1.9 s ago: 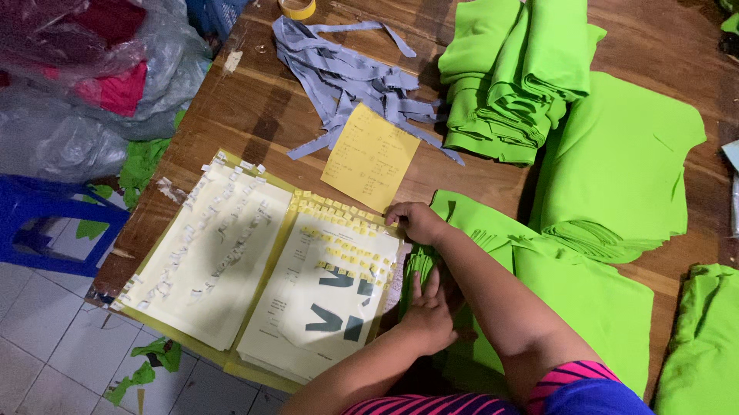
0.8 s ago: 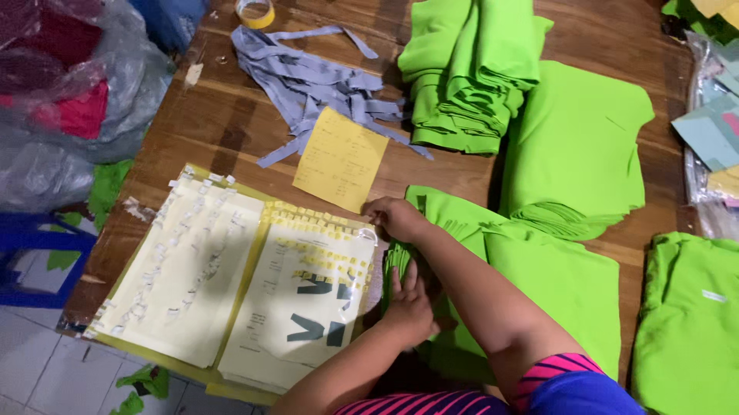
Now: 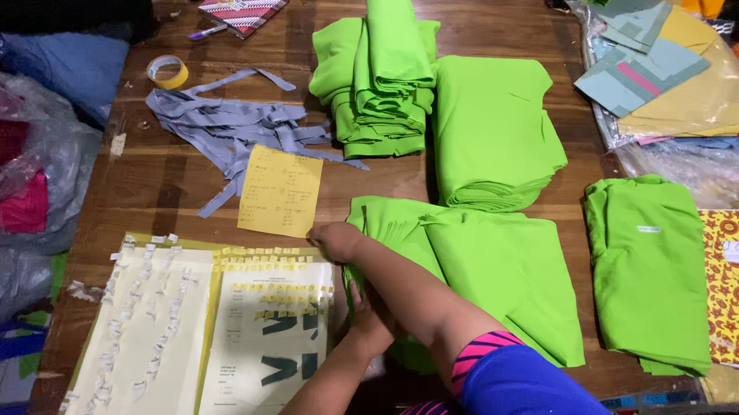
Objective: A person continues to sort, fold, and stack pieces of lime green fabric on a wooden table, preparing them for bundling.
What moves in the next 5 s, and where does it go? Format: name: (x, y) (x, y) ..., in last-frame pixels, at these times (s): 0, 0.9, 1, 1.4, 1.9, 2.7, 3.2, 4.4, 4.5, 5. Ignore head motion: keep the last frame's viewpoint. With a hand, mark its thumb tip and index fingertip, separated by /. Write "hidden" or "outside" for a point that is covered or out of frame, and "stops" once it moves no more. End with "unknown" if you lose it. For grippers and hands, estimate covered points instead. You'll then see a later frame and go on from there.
stack of lime green fabric pieces: (468, 277) (469, 281) (469, 282) (470, 280) (473, 281) (473, 279) (464, 284) (441, 268) stops
left hand: (413, 323)/(402, 279) (386, 280)/(367, 266) (388, 281)/(368, 265) (392, 285)/(395, 273) (399, 284)/(399, 271) (416, 285)/(412, 271) (397, 293)/(375, 264) (370, 300)/(349, 285) (331, 314)/(317, 298) (382, 308)/(359, 286)
right hand: (327, 251)/(319, 250) (418, 276)/(418, 268) (424, 284)/(419, 268) (395, 296)/(409, 276) (423, 289)/(419, 285) (431, 281)/(431, 278) (499, 243)/(500, 238) (315, 267)/(318, 253) (319, 266)/(319, 252) (299, 266)/(291, 266)

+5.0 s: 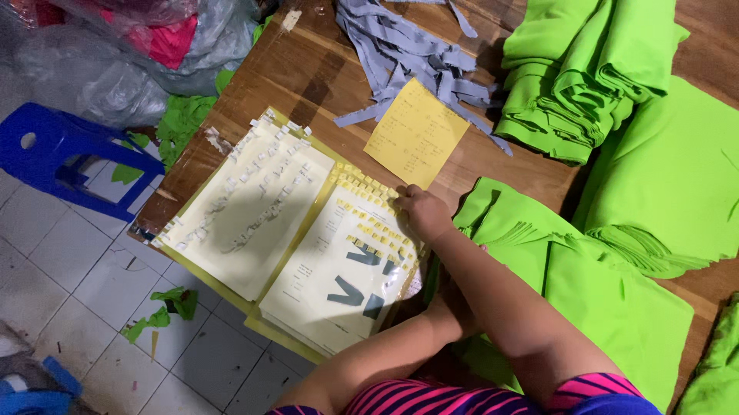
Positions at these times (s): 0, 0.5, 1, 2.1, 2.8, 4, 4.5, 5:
stack of lime green fabric pieces: (560, 294) (560, 294) (575, 316) (588, 322) (590, 322) (592, 324) (589, 324) (584, 321)
left hand: (482, 300)/(458, 266) (507, 328)/(487, 284) (493, 289)/(467, 241) (511, 294)/(511, 274) (519, 307)/(516, 278) (528, 318)/(514, 278) (516, 297)/(503, 271) (498, 278)/(494, 277)
right hand: (402, 216)/(395, 212) (440, 215)/(441, 210) (511, 293)/(521, 275) (532, 304)/(536, 302) (530, 299)/(529, 293) (530, 297)/(526, 295) (521, 290)/(519, 289) (499, 278)/(498, 277)

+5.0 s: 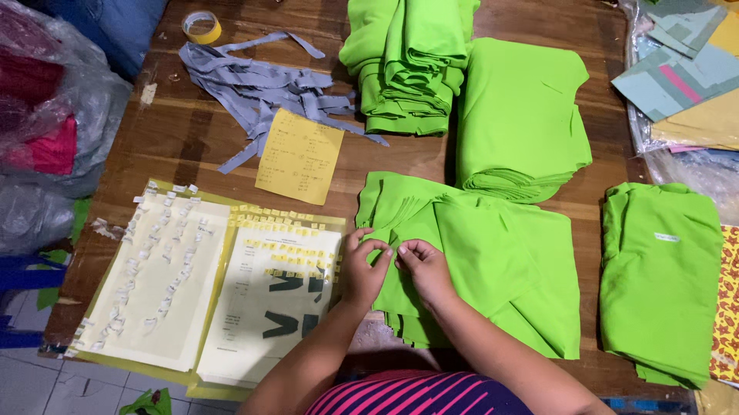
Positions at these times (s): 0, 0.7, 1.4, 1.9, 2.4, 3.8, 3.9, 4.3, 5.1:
stack of lime green fabric pieces: (468, 263) (464, 267) (446, 250) (446, 250) (446, 250) (446, 250) (446, 250) (459, 262) (474, 266)
left hand: (390, 255)/(386, 256) (420, 295)/(404, 250) (401, 301)/(387, 288) (384, 285)/(371, 266) (418, 293)/(402, 249) (388, 290)/(358, 254) (395, 290)/(361, 251) (381, 259)/(368, 245) (421, 264)/(416, 257)
right hand: (401, 255)/(400, 255) (511, 218)/(510, 217) (327, 238)/(320, 233) (305, 234)/(303, 234) (387, 237)/(382, 234) (313, 237)/(308, 236) (319, 235)/(315, 228) (430, 260)/(436, 243) (435, 265)/(452, 241)

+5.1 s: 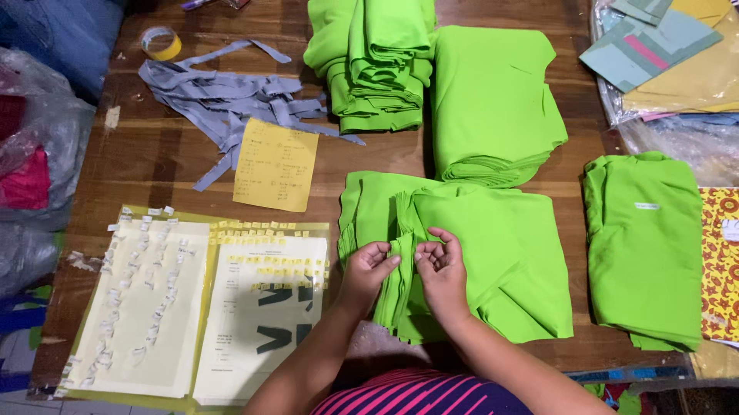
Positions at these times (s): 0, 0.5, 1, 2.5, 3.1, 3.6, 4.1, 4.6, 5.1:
left hand: (403, 262)/(398, 255) (405, 263)/(397, 254) (406, 264)/(399, 255) (362, 261)/(341, 252) (354, 262)/(344, 247) (356, 261)/(349, 247) (391, 264)/(393, 262) (377, 256)/(384, 254) (399, 282)/(397, 250)
right hand: (418, 261)/(432, 235) (416, 259)/(433, 233) (411, 263)/(427, 235) (403, 254)/(393, 258) (397, 247)/(401, 244) (393, 272)/(394, 262) (398, 262)/(400, 253) (416, 254)/(413, 251) (461, 209)/(457, 209)

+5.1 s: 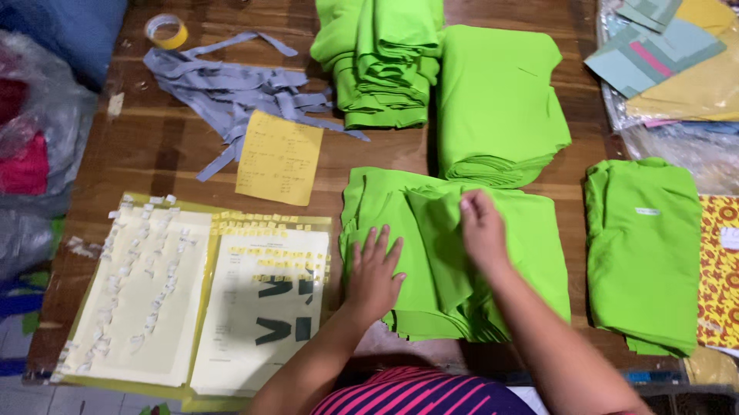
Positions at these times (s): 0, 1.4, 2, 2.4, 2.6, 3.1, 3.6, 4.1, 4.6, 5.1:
stack of lime green fabric pieces: (456, 256) (450, 253) (451, 256) (439, 252) (440, 246) (428, 243) (428, 243) (439, 248) (444, 253) (452, 253)
left hand: (402, 278)/(401, 245) (381, 264)/(382, 268) (348, 256)/(347, 252) (371, 262)/(352, 260) (365, 276)/(351, 267) (343, 286)/(332, 260) (357, 271)/(341, 257) (370, 272)/(355, 267) (383, 284)/(385, 279) (364, 255)/(356, 244)
right hand: (466, 207)/(462, 207) (372, 278)/(388, 263) (489, 220)/(497, 224) (399, 214)/(392, 204) (324, 239)/(313, 232) (300, 239)/(289, 234) (296, 237)/(288, 237) (398, 251)/(399, 249) (381, 271)/(393, 244) (408, 266)/(420, 244)

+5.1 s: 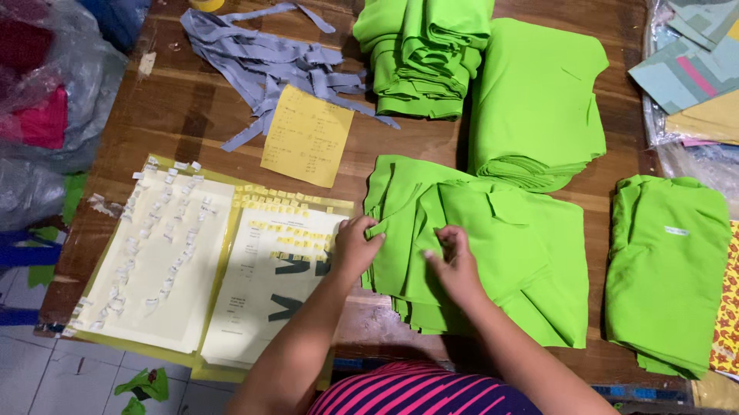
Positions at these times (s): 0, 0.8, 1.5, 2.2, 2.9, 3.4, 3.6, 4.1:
stack of lime green fabric pieces: (476, 251) (484, 252) (487, 255) (469, 252) (470, 237) stops
left hand: (384, 244)/(377, 232) (420, 244)/(415, 247) (384, 241)/(387, 239) (390, 269)/(386, 264) (384, 285)/(383, 272) stops
right hand: (429, 259)/(444, 239) (426, 256)/(430, 244) (450, 245)/(450, 241) (483, 179)/(481, 159) (329, 217)/(322, 215) (331, 218)/(320, 213) (331, 216)/(318, 209) (327, 213)/(320, 210)

